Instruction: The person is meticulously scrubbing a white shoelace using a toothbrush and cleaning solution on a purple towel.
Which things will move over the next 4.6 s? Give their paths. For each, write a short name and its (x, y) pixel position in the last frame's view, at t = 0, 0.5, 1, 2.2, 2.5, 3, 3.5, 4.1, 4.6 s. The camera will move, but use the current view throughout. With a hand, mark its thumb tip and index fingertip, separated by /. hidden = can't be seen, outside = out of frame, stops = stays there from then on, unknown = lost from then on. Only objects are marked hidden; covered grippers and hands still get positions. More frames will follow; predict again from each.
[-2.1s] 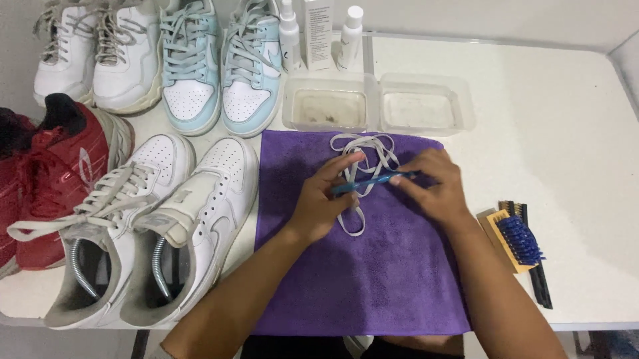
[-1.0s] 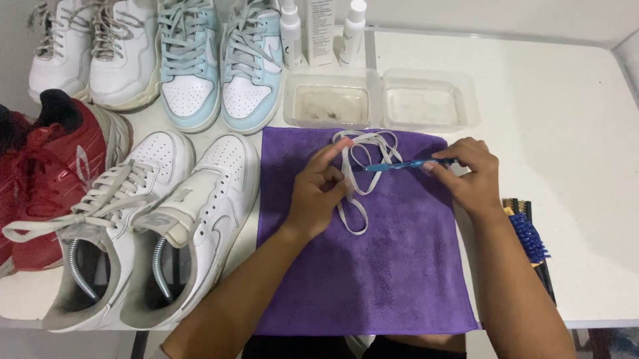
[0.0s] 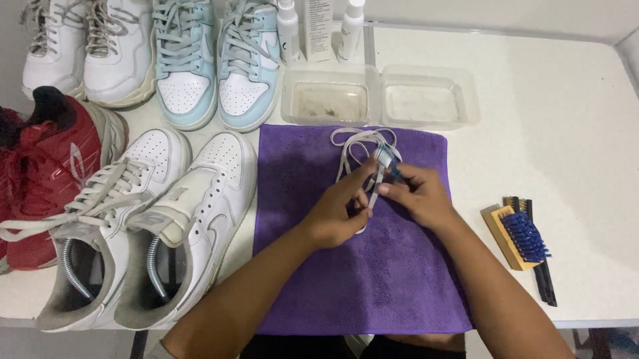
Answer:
blue toothbrush: (394, 170) (413, 176) (409, 184) (355, 97) (383, 99) (405, 119) (413, 127) (426, 132) (408, 152)
left hand: (368, 213)/(376, 162) (366, 196)/(383, 175) (366, 199)/(382, 186) (353, 200)/(377, 187) (352, 200)/(377, 183) (346, 194)/(368, 174) (346, 195)/(368, 174) (347, 190)/(367, 167) (348, 182)/(360, 155)
right hand: (380, 188)/(382, 183) (389, 170)/(389, 172) (382, 171)/(381, 174) (375, 84)/(374, 83) (409, 91)/(408, 90) (435, 124)/(435, 119) (447, 132)/(447, 128) (454, 141)/(457, 140) (418, 154)/(420, 149)

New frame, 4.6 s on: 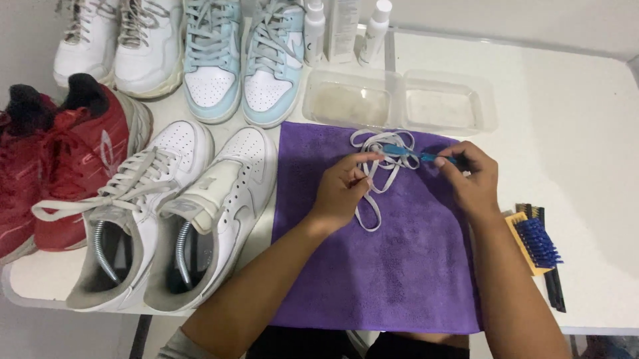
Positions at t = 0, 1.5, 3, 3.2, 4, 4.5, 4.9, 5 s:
blue toothbrush: (425, 157) (421, 160) (401, 179) (415, 168) (423, 161) (429, 157) (417, 170) (406, 175)
left hand: (368, 182)/(380, 157) (377, 188)/(383, 149) stops
right hand: (435, 159)/(438, 154) (433, 162)/(440, 154) (411, 179)/(418, 170) (422, 167)/(429, 160) (432, 163)/(438, 155) (440, 159)/(449, 152) (429, 167)/(435, 159) (416, 174)/(423, 165)

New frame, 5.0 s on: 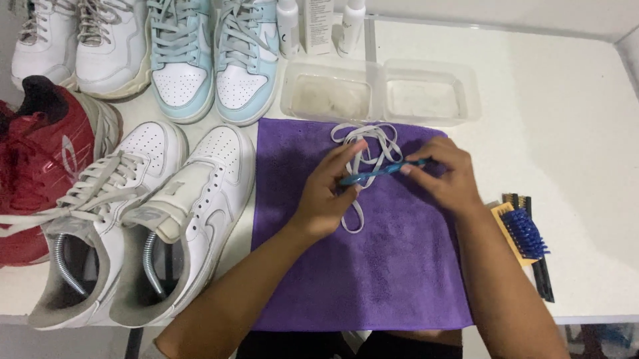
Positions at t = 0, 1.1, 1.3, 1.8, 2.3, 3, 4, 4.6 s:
blue toothbrush: (389, 170) (402, 157) (406, 161) (399, 155) (394, 164) (396, 160) (409, 147) (402, 151)
left hand: (358, 188)/(363, 144) (354, 187)/(362, 141) (353, 184)/(359, 137) (353, 183)/(357, 138) (352, 185)/(356, 140) (348, 182)/(352, 137) stops
right hand: (400, 168)/(406, 159) (413, 158)/(419, 149) (418, 160)/(425, 152) (411, 155)/(419, 146) (406, 161)/(413, 152) (408, 160)/(415, 152) (420, 147)/(431, 140) (416, 150)/(426, 143)

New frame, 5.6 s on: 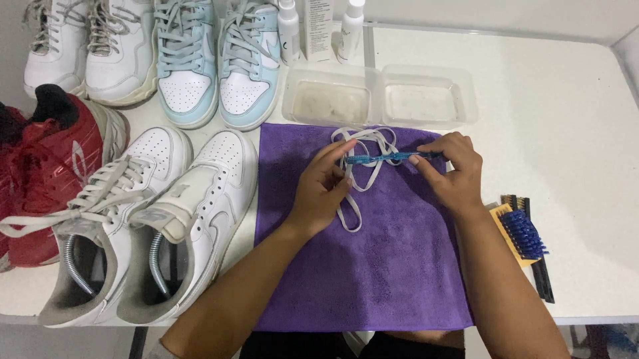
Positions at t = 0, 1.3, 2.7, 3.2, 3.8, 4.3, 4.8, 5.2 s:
left hand: (347, 182)/(354, 141) (351, 179)/(347, 141) (349, 185)/(354, 141) (351, 186)/(356, 142) (351, 186)/(356, 141) (350, 185)/(351, 136) (350, 184)/(357, 156) (364, 198)/(360, 140)

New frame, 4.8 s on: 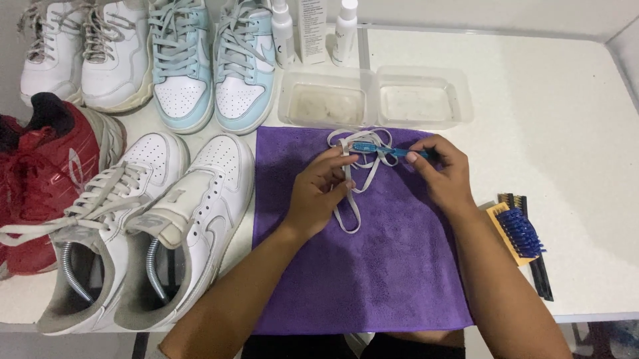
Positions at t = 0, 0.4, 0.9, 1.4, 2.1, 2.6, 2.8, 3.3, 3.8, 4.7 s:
blue toothbrush: (395, 152) (393, 156) (395, 156) (394, 157) (392, 159) (385, 165) (397, 158) (389, 164) (409, 140) (331, 105)
left hand: (347, 185)/(353, 157) (361, 200)/(355, 141) (352, 184)/(362, 160) (348, 183)/(357, 159) (347, 188)/(354, 149) (347, 189)/(357, 151) (348, 192)/(359, 150) (347, 191)/(355, 151) (341, 189)/(349, 154) (342, 189)/(355, 152)
right hand: (407, 154)/(410, 150) (402, 157)/(405, 153) (404, 157)/(406, 153) (404, 158)/(406, 154) (403, 159)/(408, 154) (395, 164)/(402, 157) (406, 157)/(414, 150) (401, 161)/(408, 154) (419, 141)/(427, 137) (343, 99)/(353, 94)

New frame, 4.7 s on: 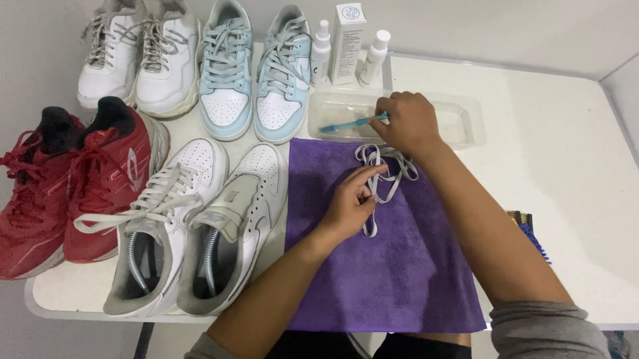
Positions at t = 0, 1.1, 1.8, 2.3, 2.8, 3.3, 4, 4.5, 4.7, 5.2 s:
blue toothbrush: (360, 123) (425, 129) (437, 144) (428, 164) (411, 179) (417, 177) (424, 172) (407, 182) (415, 177) (423, 173)
right hand: (372, 118)/(381, 115) (443, 128)/(451, 124) (453, 150)/(466, 149) (440, 165)/(448, 163) (422, 177)/(432, 172) (425, 176)/(435, 171) (430, 174)/(437, 167) (416, 181)/(423, 175) (425, 176)/(432, 169) (431, 172)/(440, 165)

